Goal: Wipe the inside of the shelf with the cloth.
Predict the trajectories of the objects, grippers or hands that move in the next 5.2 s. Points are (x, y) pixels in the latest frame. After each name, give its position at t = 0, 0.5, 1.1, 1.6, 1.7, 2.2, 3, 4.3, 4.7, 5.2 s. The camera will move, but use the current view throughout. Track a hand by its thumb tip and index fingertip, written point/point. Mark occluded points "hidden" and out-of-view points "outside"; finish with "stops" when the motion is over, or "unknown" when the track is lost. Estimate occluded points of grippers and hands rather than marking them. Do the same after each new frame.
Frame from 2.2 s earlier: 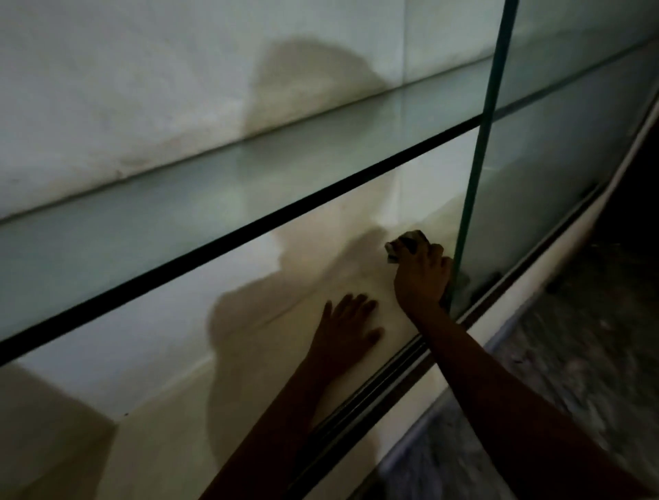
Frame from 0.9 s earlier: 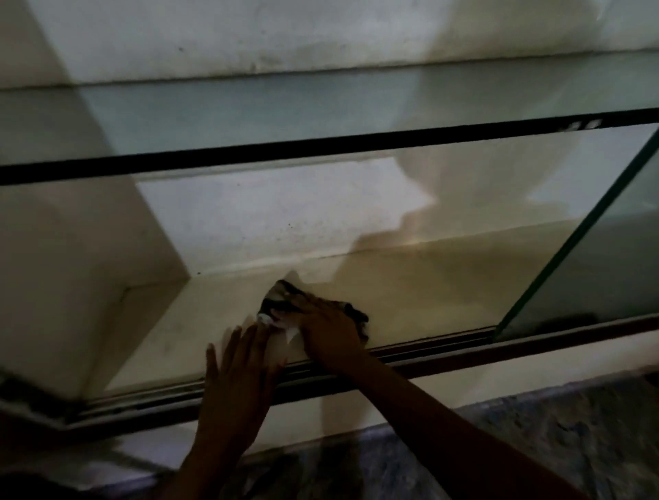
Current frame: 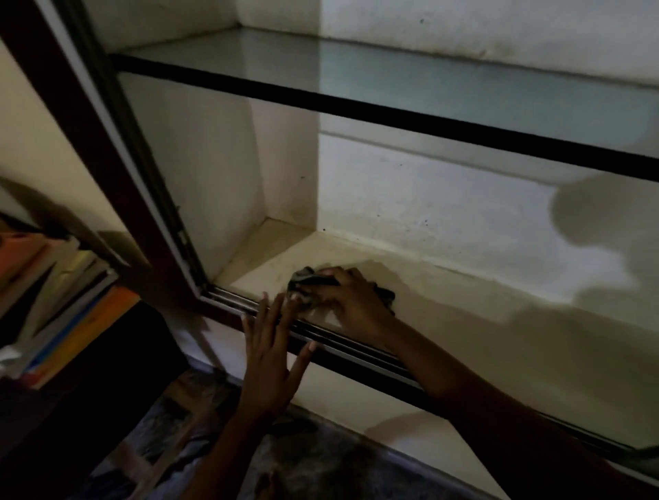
green and white striped cloth: (321, 285) (288, 224) (239, 276) (322, 312) (353, 333) (325, 377) outside hidden hidden hidden
left hand: (307, 332)/(285, 290) (291, 321)/(219, 284) (285, 321)/(216, 290) (310, 344)/(281, 304) (322, 354)/(299, 311) (293, 407)/(276, 361) unknown
right hand: (329, 296)/(300, 282) (296, 232)/(283, 217) (252, 288)/(223, 276) (346, 331)/(314, 316) (375, 344)/(341, 325) (352, 395)/(306, 376) outside unknown

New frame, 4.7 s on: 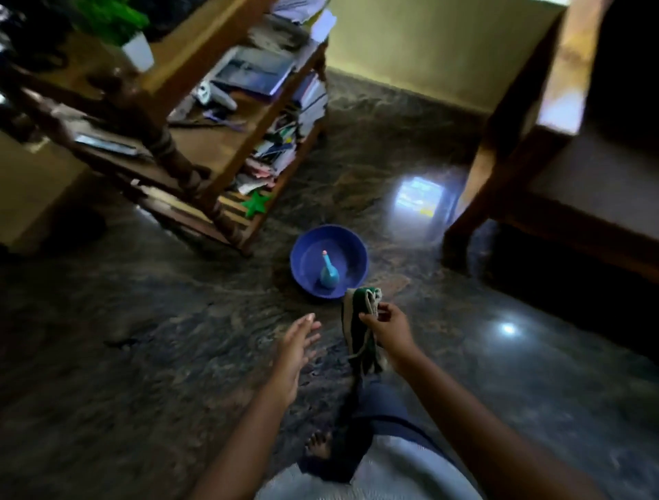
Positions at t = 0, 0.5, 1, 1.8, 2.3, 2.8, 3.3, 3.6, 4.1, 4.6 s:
green and white striped cloth: (361, 326) (298, 288) (302, 296) (254, 311) (229, 378) (317, 467) (418, 472) (433, 464) (447, 416) (444, 405)
blue spray bottle: (328, 273) (328, 273) (326, 272) (318, 291) (326, 306) (407, 330) (488, 318) (476, 292) (471, 289) (418, 317)
left hand: (308, 320)/(316, 314) (291, 281)/(294, 286) (296, 290)/(296, 289) (237, 316)/(247, 309) (208, 404)/(218, 387) outside/(296, 474) outside/(397, 482) outside/(417, 485) (452, 449)/(437, 426) (452, 431)/(438, 414)
right hand: (358, 320)/(364, 312) (310, 279)/(307, 272) (325, 278)/(326, 256) (280, 300)/(276, 301) (270, 345)/(281, 347) (359, 409)/(375, 385) (474, 397)/(484, 388) (471, 368)/(473, 358) (486, 349)/(478, 349) (426, 335)/(398, 339)

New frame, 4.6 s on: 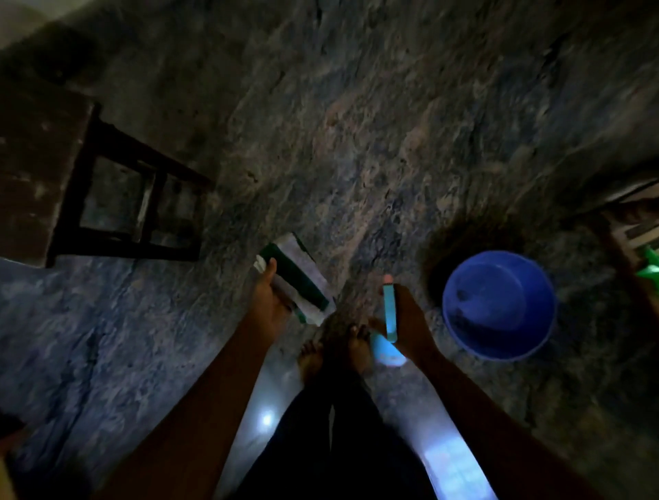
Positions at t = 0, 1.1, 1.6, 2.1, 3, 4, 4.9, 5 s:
green and white striped cloth: (297, 278) (311, 301) (140, 337) (29, 209) (131, 316) outside (355, 465) (352, 461)
blue spray bottle: (388, 338) (375, 280) stops
brown wooden stool: (36, 175) (36, 175) (36, 175) (36, 175) (181, 252) (406, 437) (410, 433) (409, 432)
left hand: (273, 263)/(294, 266) (293, 285)/(306, 290) (67, 312)/(115, 314) outside (49, 330)/(72, 332) (333, 462)/(322, 424) (360, 418)/(340, 372) (353, 407)/(344, 379)
right hand: (369, 327)/(385, 294) (351, 313)/(350, 304) (118, 322)/(151, 300) (25, 199)/(60, 204) (147, 309)/(171, 315) outside outside outside/(478, 499)

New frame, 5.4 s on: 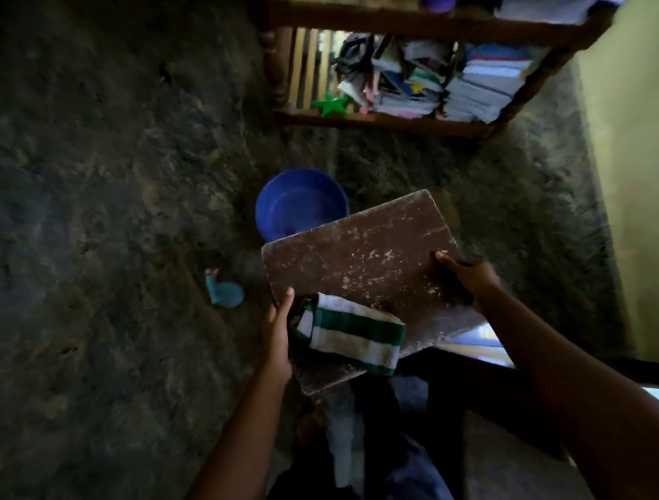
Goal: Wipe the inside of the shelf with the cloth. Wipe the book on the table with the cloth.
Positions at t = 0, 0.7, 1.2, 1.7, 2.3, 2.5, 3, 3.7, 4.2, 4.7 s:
green and white striped cloth: (350, 333) (452, 265) (460, 255) (350, 382) outside outside hidden hidden hidden hidden
brown wooden stool: (371, 280) (486, 229) (506, 233) (506, 233) hidden hidden hidden hidden hidden hidden
left hand: (293, 288)/(295, 294) (434, 207)/(402, 220) (386, 253)/(379, 250) outside outside outside unknown
right hand: (430, 253)/(438, 268) (560, 236)/(560, 245) (478, 242)/(494, 231) (331, 396)/(337, 387) outside outside unknown

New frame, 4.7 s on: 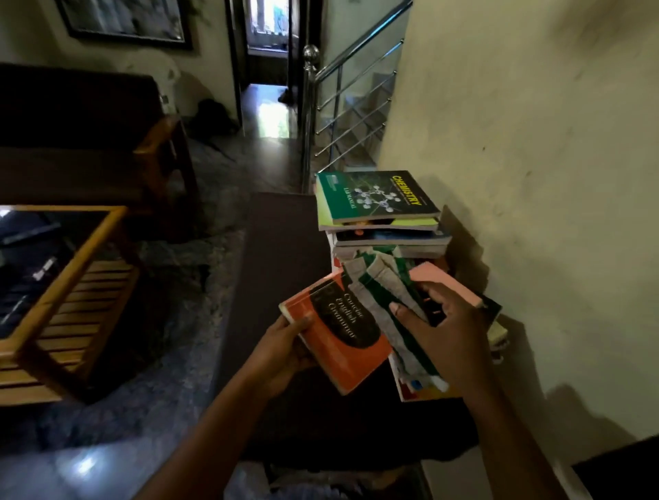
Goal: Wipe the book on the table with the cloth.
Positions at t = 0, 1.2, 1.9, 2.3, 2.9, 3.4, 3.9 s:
green and white striped cloth: (393, 309) (298, 310) (242, 361) (321, 311) (291, 299) (219, 362) (277, 324)
orange and black grammar book: (345, 325) (243, 365) (262, 362) (267, 299) (243, 344) stops
left hand: (303, 320)/(307, 309) (200, 372)/(226, 376) (219, 361)/(239, 366) (248, 329)/(256, 305) (186, 381)/(187, 360) (184, 351)/(201, 362) (230, 337)/(229, 336)
right hand: (384, 301)/(394, 283) (299, 327)/(299, 302) (260, 380)/(246, 354) (333, 325)/(330, 299) (300, 308)/(293, 290) (224, 401)/(207, 380) (293, 346)/(282, 318)

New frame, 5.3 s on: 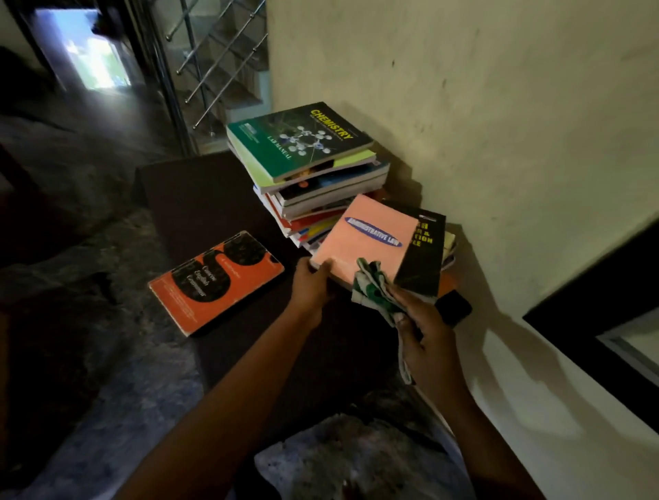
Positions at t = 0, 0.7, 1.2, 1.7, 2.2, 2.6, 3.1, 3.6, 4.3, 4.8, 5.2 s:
green and white striped cloth: (377, 293) (265, 301) (221, 391) (316, 329) (270, 285) (213, 363) (288, 336) (280, 281) (253, 324) (269, 261) (309, 282)
pink Administrative Law book: (366, 239) (246, 376) (245, 361) (238, 342) (230, 348) (230, 348) (239, 355) (189, 331) (178, 392) (171, 270) (196, 261)
left hand: (328, 263)/(325, 262) (190, 391)/(209, 396) (194, 382)/(222, 382) (262, 392)/(270, 360) (198, 400)/(189, 382) (163, 387)/(171, 380) (220, 356)/(216, 358) (194, 312)/(198, 307) (198, 367)/(193, 353) (200, 300)/(208, 278) (239, 318)/(241, 286)
right hand: (394, 314)/(386, 285) (283, 320)/(266, 300) (245, 404)/(226, 379) (329, 349)/(322, 323) (283, 303)/(277, 277) (236, 401)/(208, 375) (304, 353)/(300, 317) (291, 292)/(285, 261) (273, 331)/(261, 300) (286, 275)/(277, 244) (320, 294)/(316, 266)

